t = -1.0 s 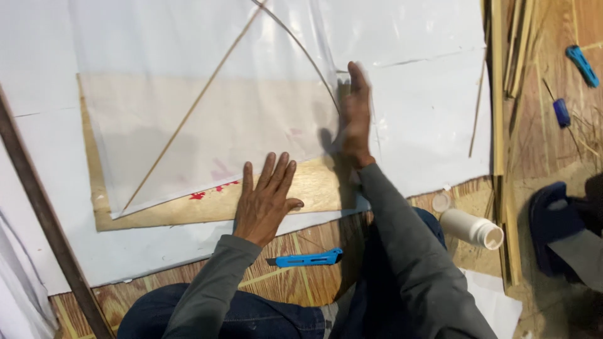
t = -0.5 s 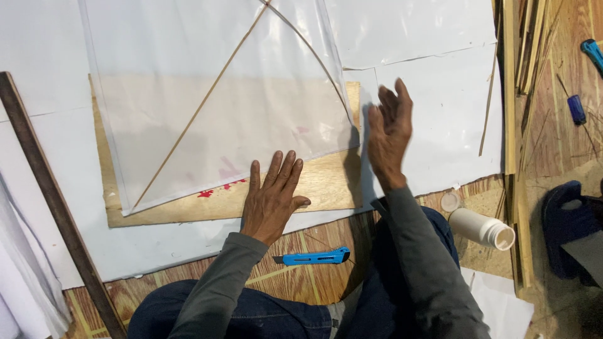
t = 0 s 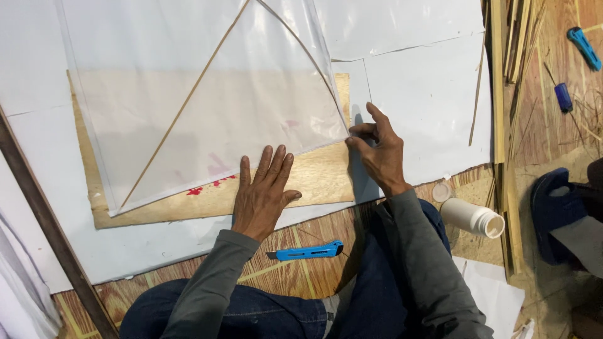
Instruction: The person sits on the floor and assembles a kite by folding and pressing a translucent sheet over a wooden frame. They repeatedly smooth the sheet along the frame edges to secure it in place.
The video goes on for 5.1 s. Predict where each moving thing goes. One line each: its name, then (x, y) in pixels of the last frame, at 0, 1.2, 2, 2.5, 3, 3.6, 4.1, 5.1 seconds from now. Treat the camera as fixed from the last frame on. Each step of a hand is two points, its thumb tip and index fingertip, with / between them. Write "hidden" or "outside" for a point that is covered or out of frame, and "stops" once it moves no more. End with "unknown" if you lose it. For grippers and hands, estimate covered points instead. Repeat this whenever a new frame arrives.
left hand: (303, 195)/(293, 157) (251, 209)/(212, 178) (244, 201)/(197, 184) (245, 200)/(192, 185) (245, 203)/(193, 187) (235, 165)/(179, 147) (130, 190)/(55, 201) (135, 199)/(88, 200)
right hand: (348, 140)/(369, 104) (348, 137)/(381, 100) (298, 70)/(310, 28) (331, 49)/(343, 19) (221, 153)/(213, 112) (282, 112)/(286, 75) (283, 110)/(288, 72) (356, 127)/(369, 108)

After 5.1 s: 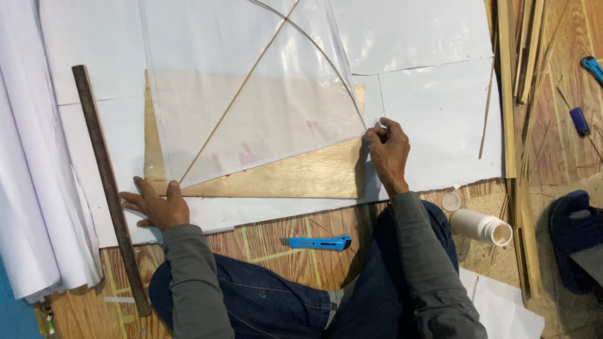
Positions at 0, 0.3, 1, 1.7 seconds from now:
translucent kite with wooden frame: (249, 77) (247, 81) (251, 86) (292, 103)
left hand: (171, 183)/(134, 179) (172, 187)/(135, 183) (163, 199)/(160, 196) (269, 221)/(279, 221)
right hand: (369, 134)/(382, 119) (365, 137)/(380, 124) (377, 135)/(388, 128) (310, 217)/(314, 204)

